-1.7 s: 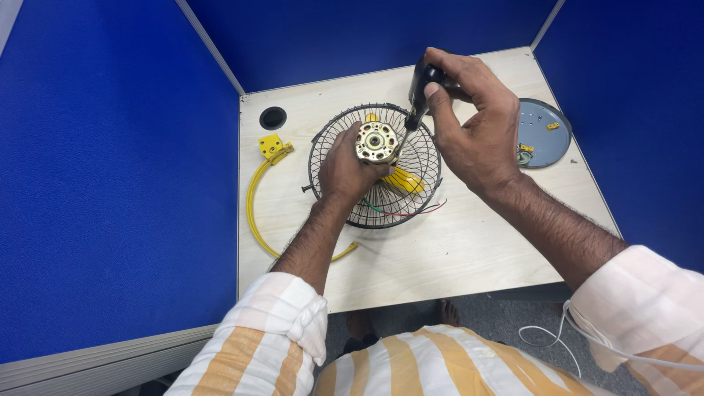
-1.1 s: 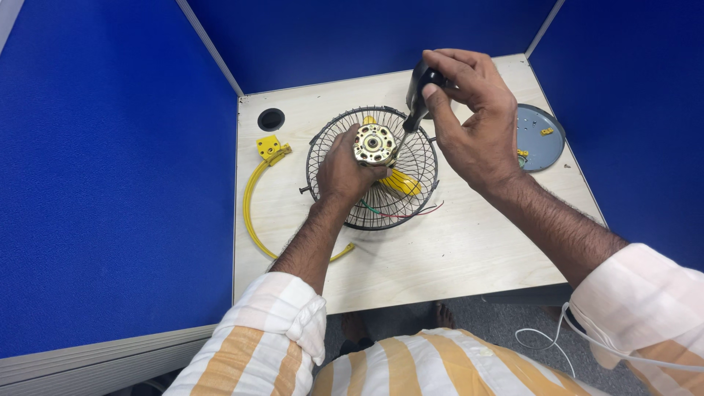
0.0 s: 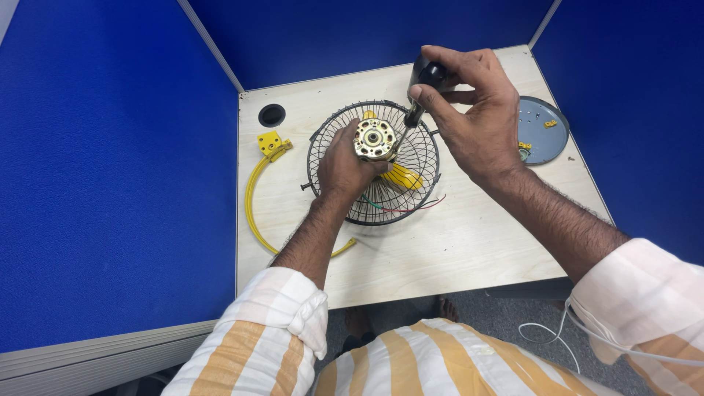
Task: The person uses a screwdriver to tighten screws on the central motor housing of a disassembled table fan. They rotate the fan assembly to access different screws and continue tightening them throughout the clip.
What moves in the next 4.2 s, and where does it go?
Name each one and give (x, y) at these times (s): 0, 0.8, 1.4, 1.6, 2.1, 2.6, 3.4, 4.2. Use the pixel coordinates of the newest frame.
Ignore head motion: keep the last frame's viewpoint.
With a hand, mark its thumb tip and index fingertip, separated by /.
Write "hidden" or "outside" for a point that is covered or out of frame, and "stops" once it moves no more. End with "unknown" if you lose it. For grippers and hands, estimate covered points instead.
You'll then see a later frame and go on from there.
black-handled screwdriver: (415, 112) (441, 99) (444, 101) (443, 106) (427, 122) (426, 122) (423, 125) (423, 130)
right hand: (422, 90)/(426, 56) (465, 86)/(474, 32) (470, 84)/(484, 37) (468, 92)/(483, 52) (446, 111)/(457, 67) (443, 112)/(452, 69) (438, 114)/(444, 70) (439, 123)/(444, 79)

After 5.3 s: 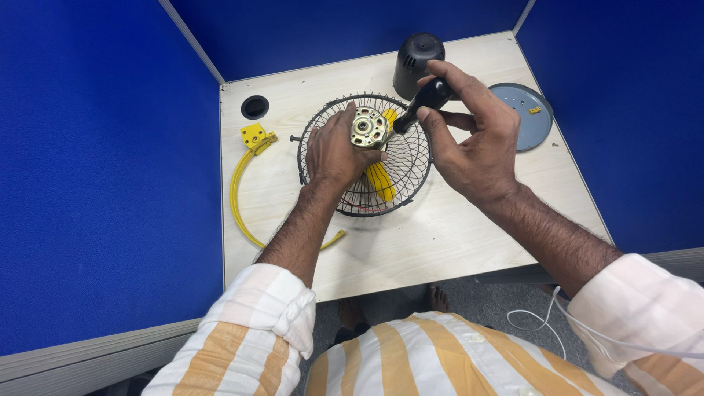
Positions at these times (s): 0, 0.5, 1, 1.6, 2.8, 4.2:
black-handled screwdriver: (409, 117) (410, 117) (417, 112) (416, 119) (393, 113) (399, 108)
right hand: (427, 108)/(430, 63) (428, 107)/(431, 62) (439, 101)/(450, 54) (437, 110)/(443, 65) (403, 100)/(398, 52) (392, 97)/(401, 60)

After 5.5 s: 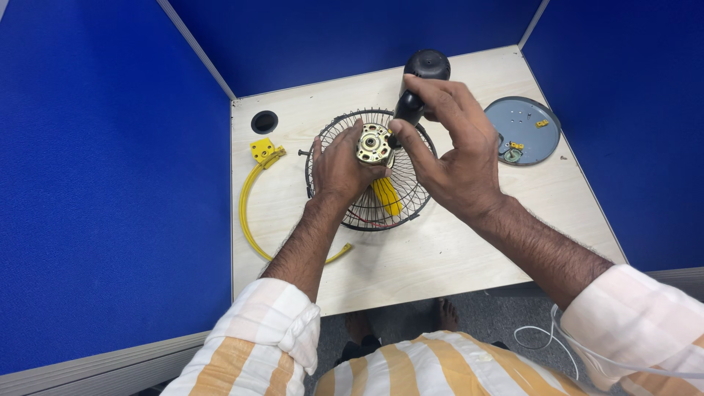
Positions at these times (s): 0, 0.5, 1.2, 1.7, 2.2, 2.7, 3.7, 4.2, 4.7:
black-handled screwdriver: (400, 129) (400, 128) (402, 129) (404, 127) (407, 129) (414, 132) (436, 149) stops
left hand: (389, 177)/(358, 122) (390, 177)/(356, 122) (391, 178)/(357, 122) (390, 178)/(357, 121) (390, 179)/(357, 123) (389, 180)/(356, 120) (383, 171)/(382, 171) (381, 176)/(373, 171) (391, 178)/(391, 164)
right hand: (396, 121)/(407, 80) (402, 126)/(400, 85) (397, 119)/(398, 83) (403, 118)/(407, 69) (420, 118)/(426, 65) (434, 123)/(439, 72) (461, 139)/(471, 91) stops

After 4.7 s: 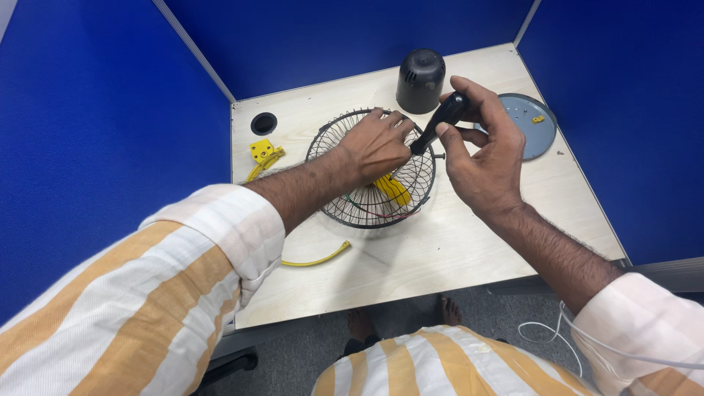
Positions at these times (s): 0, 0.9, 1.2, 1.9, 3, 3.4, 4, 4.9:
black-handled screwdriver: (424, 140) (429, 138) (427, 140) (430, 142) (435, 128) (419, 120) (401, 130) (390, 130)
left hand: (384, 171)/(384, 157) (379, 159)/(384, 150) (380, 165)/(385, 151) (379, 157)/(383, 150) (376, 157)/(373, 112) (385, 171)/(355, 119) stops
right hand: (447, 128)/(454, 82) (454, 127)/(465, 82) (453, 128)/(462, 83) (454, 130)/(465, 87) (459, 118)/(474, 76) (440, 108)/(459, 66) (418, 123)/(422, 80) (391, 124)/(396, 84)

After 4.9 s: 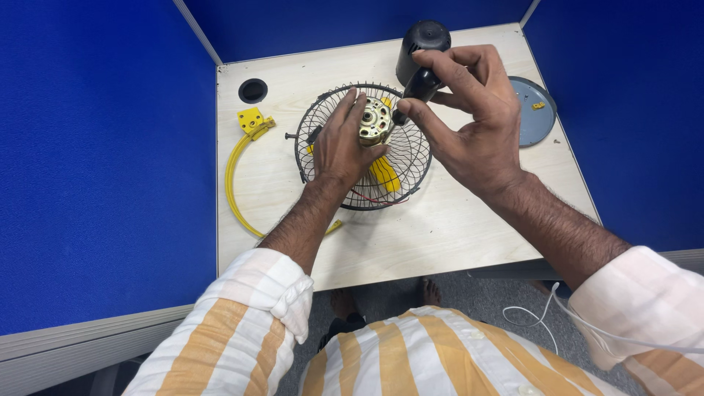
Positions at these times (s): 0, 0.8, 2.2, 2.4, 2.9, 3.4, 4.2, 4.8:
black-handled screwdriver: (405, 109) (407, 104) (391, 113) (383, 116) (384, 114) (384, 116) (382, 115) (394, 110)
left hand: (385, 155)/(362, 97) (364, 149)/(342, 102) (360, 173)/(357, 164) (363, 171)/(360, 157) (363, 168)/(362, 159) (354, 163)/(365, 159) (361, 156)/(359, 156) (369, 156)/(367, 156)
right hand: (406, 103)/(418, 58) (424, 82)/(420, 38) (407, 89)/(407, 58) (385, 98)/(390, 63) (389, 94)/(386, 58) (390, 92)/(389, 58) (388, 93)/(388, 56) (412, 93)/(412, 46)

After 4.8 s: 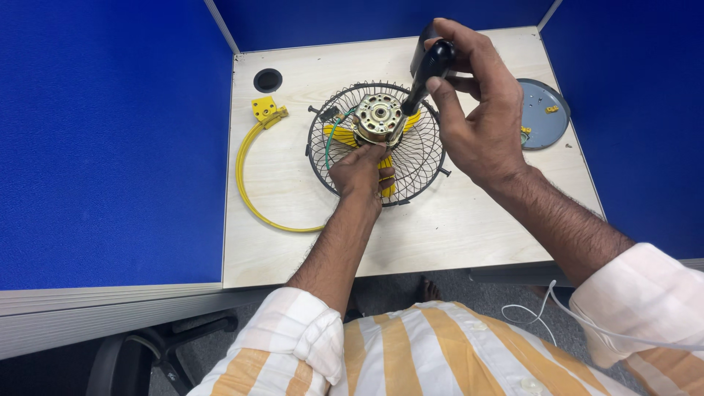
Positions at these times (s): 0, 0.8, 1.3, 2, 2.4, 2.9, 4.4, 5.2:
black-handled screwdriver: (416, 97) (419, 99) (419, 101) (421, 101) (426, 99) stops
right hand: (435, 81)/(440, 32) (431, 77)/(441, 42) (441, 80)/(442, 38) (441, 81)/(455, 31) (446, 79)/(457, 28) (449, 82)/(454, 38) (453, 80)/(460, 31) (436, 78)/(453, 21)

